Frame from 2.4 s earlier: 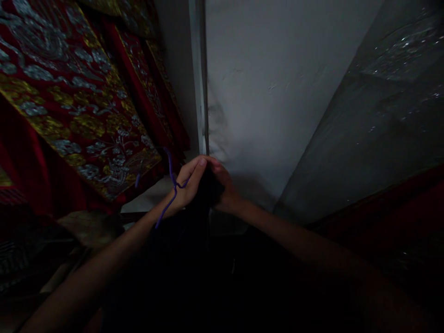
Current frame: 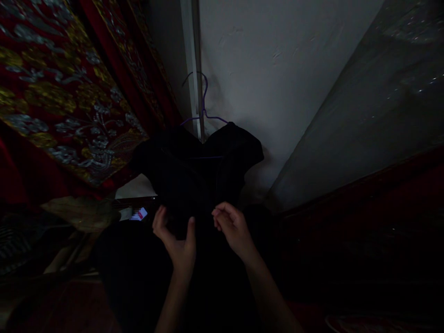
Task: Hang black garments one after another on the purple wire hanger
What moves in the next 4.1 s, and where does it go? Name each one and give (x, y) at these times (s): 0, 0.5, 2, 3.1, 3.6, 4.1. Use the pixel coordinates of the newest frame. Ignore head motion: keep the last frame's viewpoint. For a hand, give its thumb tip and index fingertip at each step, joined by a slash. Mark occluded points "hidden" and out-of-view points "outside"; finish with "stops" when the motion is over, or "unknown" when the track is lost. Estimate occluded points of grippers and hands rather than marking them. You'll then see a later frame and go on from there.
black short-sleeved garment: (198, 199) (205, 202) (195, 194) (210, 202) (219, 231) (222, 220)
left hand: (191, 216)/(170, 204) (222, 214)/(224, 216) (129, 144)/(133, 148) (171, 193)/(170, 195) (213, 202)/(217, 205) (205, 210)/(211, 203)
right hand: (214, 208)/(215, 217) (221, 167)/(219, 172) (210, 200)/(214, 207) (228, 203)/(233, 209) (223, 195)/(206, 202) (213, 181)/(220, 180)

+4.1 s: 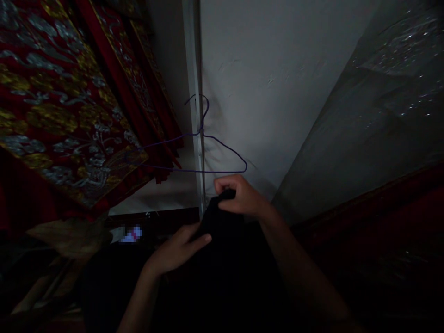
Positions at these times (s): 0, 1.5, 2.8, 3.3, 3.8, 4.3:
black short-sleeved garment: (225, 245) (208, 228) (212, 216) (220, 203) (187, 221) (188, 236)
purple wire hanger: (198, 148) (213, 145) (202, 147) (229, 128) (165, 186) (158, 188)
left hand: (207, 233)/(213, 224) (173, 155)/(179, 146) (158, 152)/(160, 152) (158, 130)/(160, 124) (170, 186)/(170, 183) unknown
right hand: (215, 202)/(223, 201) (242, 182)/(234, 159) unknown

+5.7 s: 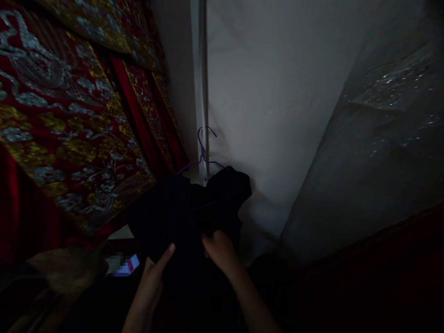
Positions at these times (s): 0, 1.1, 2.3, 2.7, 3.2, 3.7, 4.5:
black short-sleeved garment: (191, 240) (205, 245) (206, 243) (207, 247) (208, 245) (210, 247) (206, 246)
left hand: (172, 242)/(166, 234) (208, 272)/(211, 272) (213, 281)/(215, 285) (214, 281)/(215, 282) (213, 258)/(215, 256) (211, 243)/(210, 253) (210, 267)/(212, 269)
right hand: (198, 230)/(205, 252) (210, 258)/(209, 274) (210, 249)/(214, 257) (212, 254)/(215, 265) (213, 254)/(217, 266) (215, 260)/(218, 269) (209, 261)/(212, 274)

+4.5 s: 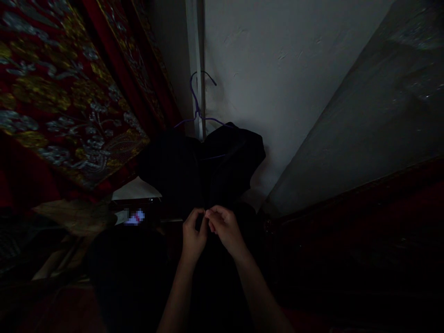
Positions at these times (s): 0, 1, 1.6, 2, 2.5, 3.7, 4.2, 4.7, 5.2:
black short-sleeved garment: (203, 199) (201, 199) (199, 200) (199, 199) (202, 195) (191, 199) (205, 245) (214, 233) (197, 229)
left hand: (207, 215)/(208, 216) (204, 196)/(207, 200) (178, 191)/(183, 193) (208, 221)/(210, 224) (214, 219)/(216, 221) unknown
right hand: (206, 210)/(208, 219) (211, 198)/(212, 206) (202, 217)/(205, 225) (207, 209)/(209, 217) (222, 132)/(220, 140) (198, 209)/(204, 216) (202, 219)/(206, 205) (212, 186)/(208, 185) (206, 179)/(197, 162)

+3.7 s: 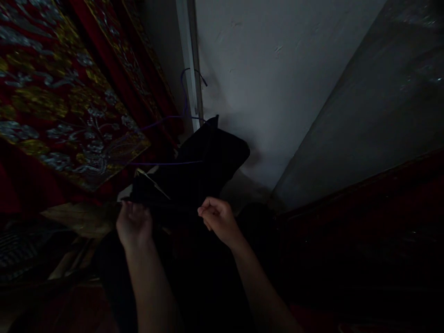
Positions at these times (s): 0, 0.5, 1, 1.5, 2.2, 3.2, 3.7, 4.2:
black short-sleeved garment: (191, 199) (207, 244) (215, 232) (198, 228) (204, 221) (209, 205) (216, 205) (201, 201)
right hand: (198, 208)/(204, 215) (203, 218)/(206, 205) (211, 185)/(207, 184) (206, 179)/(196, 162) (226, 158)/(224, 160) (262, 145)/(258, 139) (222, 126)/(219, 144) (257, 140)/(233, 150)

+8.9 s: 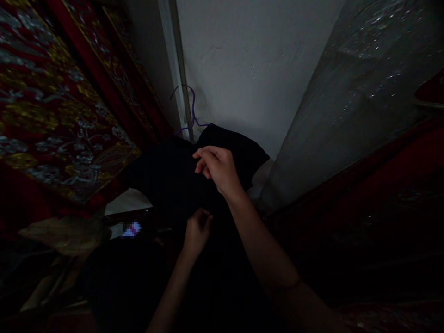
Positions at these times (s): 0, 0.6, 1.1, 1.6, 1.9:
black short-sleeved garment: (194, 203) (194, 206) (194, 206) (185, 203) (188, 218)
left hand: (214, 217)/(213, 219) (194, 153)/(197, 154) (188, 146)/(189, 152) (112, 203)/(117, 201) (149, 209)/(153, 208)
right hand: (198, 148)/(194, 156) (200, 155)/(200, 166) (196, 158)/(196, 169) (199, 217)/(199, 225) (207, 214)/(208, 222)

